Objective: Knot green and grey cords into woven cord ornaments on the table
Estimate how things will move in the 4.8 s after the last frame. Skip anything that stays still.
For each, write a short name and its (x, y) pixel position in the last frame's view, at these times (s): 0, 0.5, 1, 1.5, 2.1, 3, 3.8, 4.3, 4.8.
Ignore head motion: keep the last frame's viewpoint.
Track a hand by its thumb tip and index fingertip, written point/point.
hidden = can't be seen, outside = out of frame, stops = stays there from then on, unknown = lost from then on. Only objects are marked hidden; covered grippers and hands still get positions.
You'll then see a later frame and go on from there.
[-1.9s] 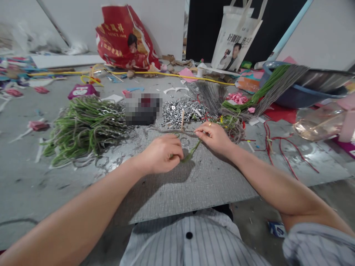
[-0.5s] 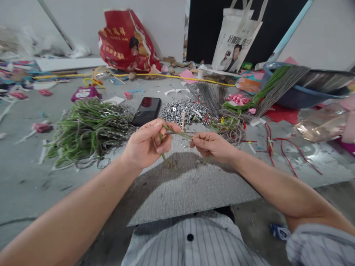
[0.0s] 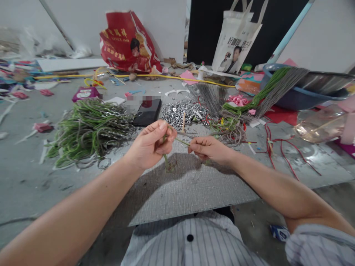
green and grey cord bundle: (180, 141) (184, 135) (191, 152) (192, 151) (190, 147) (188, 141) (189, 144) stops
left hand: (172, 126)/(166, 136) (178, 129)/(173, 136) (192, 157)/(185, 163) (189, 152)/(184, 159) (190, 150)/(186, 154) (184, 142)/(180, 148) (187, 148)/(182, 155) stops
right hand: (189, 146)/(190, 153) (190, 138)/(192, 146) (188, 142)/(187, 142) (194, 134)/(194, 135) (191, 140)/(193, 141) (194, 137)/(193, 140) (193, 142)/(198, 144) (221, 109)/(219, 125) (231, 101)/(221, 119)

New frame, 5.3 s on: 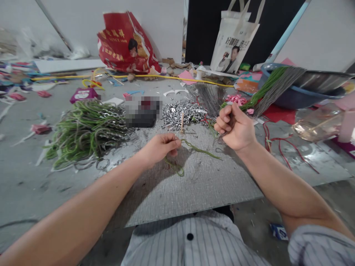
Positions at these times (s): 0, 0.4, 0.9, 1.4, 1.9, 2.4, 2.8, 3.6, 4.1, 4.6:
green and grey cord bundle: (186, 143) (183, 146) (183, 147) (183, 149) (185, 141) (189, 141) (188, 143) (187, 149) (189, 151) (191, 152)
left hand: (182, 142)/(177, 148) (184, 142)/(181, 150) (188, 147)/(186, 158) (183, 143)/(179, 154) (183, 141)/(178, 150) (191, 147)/(180, 153) (188, 145)/(182, 151) (188, 144)/(180, 150) (190, 144)/(186, 152) (191, 149)/(182, 154)
right hand: (234, 96)/(228, 115) (187, 148)/(175, 143) (188, 149)/(176, 138) (185, 158)/(177, 135) (191, 148)/(182, 144) (190, 143)/(185, 134) (195, 145)/(194, 147) (191, 150)/(190, 149) (195, 153)/(194, 155) (194, 155)/(198, 156)

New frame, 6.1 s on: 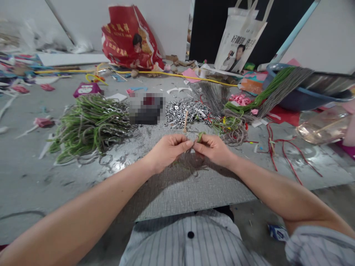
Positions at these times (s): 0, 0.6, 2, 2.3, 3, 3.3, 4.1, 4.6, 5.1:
green and grey cord bundle: (195, 143) (195, 144) (198, 150) (196, 147) (190, 139) (190, 138) (184, 140) (192, 144) (185, 135)
left hand: (197, 143)/(185, 150) (194, 143)/(184, 149) (200, 151)/(193, 157) (197, 147)/(194, 151) (189, 136)/(182, 144) (189, 135)/(180, 142) (180, 127)/(170, 135) (194, 142)/(187, 147) (181, 128)/(174, 135)
right hand: (189, 145)/(199, 151) (195, 148)/(199, 154) (196, 163)/(201, 165) (189, 156)/(191, 156) (192, 144)/(193, 146) (195, 144)/(193, 148) (190, 165)/(193, 167) (194, 145)/(184, 134) (199, 133)/(193, 135)

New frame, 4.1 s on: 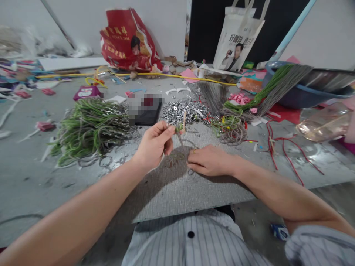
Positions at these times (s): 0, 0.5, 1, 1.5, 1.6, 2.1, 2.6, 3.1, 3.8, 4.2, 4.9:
green and grey cord bundle: (182, 140) (190, 145) (183, 135) (187, 142) (188, 144) (191, 144) (189, 153) (189, 141) (183, 136) (181, 136) (184, 136)
left hand: (177, 128)/(167, 136) (192, 143)/(184, 147) (179, 129)/(172, 136) (192, 140)/(184, 146) (193, 142)/(186, 147) (197, 150)/(189, 153) (193, 163)/(186, 165) (187, 148)/(186, 150) (169, 150)/(173, 152) (164, 148)/(166, 151) (172, 138)/(182, 133)
right hand: (188, 166)/(192, 167) (192, 145)/(181, 135) (197, 133)/(191, 135) (190, 142)/(187, 137) (188, 143)/(189, 143) (193, 134)/(194, 139) (190, 141)/(192, 146) (206, 119)/(205, 122) (190, 118)/(189, 122) (187, 126)/(187, 130) (183, 176)/(175, 164)

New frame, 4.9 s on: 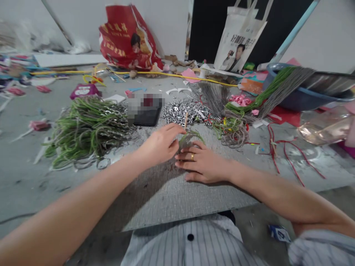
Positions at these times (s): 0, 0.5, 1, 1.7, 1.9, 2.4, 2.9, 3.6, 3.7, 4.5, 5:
green and grey cord bundle: (186, 138) (185, 142) (187, 145) (186, 147) (187, 147) (188, 145) (187, 143) stops
left hand: (173, 140)/(184, 135) (181, 149)/(180, 151) (183, 152)/(188, 147) (179, 155)/(186, 153) (178, 155)/(185, 153) (177, 154)/(184, 156) (175, 153)/(180, 157) (182, 150)/(181, 144) (182, 150)/(181, 144) (172, 153)/(181, 149) (173, 153)/(181, 150)
right hand: (184, 180)/(176, 167) (189, 192)/(188, 183) (193, 151)/(189, 150) (191, 156)/(185, 149) (194, 154)/(188, 154) (200, 152)/(194, 157) (201, 157)/(202, 165) (188, 155)/(195, 146) (192, 151)/(197, 149) (203, 159)/(207, 163) (188, 148)/(194, 144)

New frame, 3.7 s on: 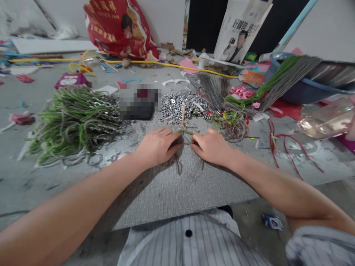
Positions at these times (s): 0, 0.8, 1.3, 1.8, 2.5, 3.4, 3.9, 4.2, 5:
left hand: (179, 145)/(178, 138) (169, 148)/(178, 144) (170, 148)/(178, 145) (169, 148)/(179, 144) (168, 148)/(179, 145) (176, 144)/(173, 145) (173, 142)/(176, 142) (175, 143)/(179, 141) (178, 150)/(182, 148)
right hand: (190, 145)/(195, 144) (201, 154)/(205, 158) (185, 143)/(192, 139) (190, 143)/(194, 145) (190, 144)/(194, 147) (195, 133)/(196, 135) (191, 112)/(189, 114) (187, 126)/(186, 127) (180, 137)/(186, 140)

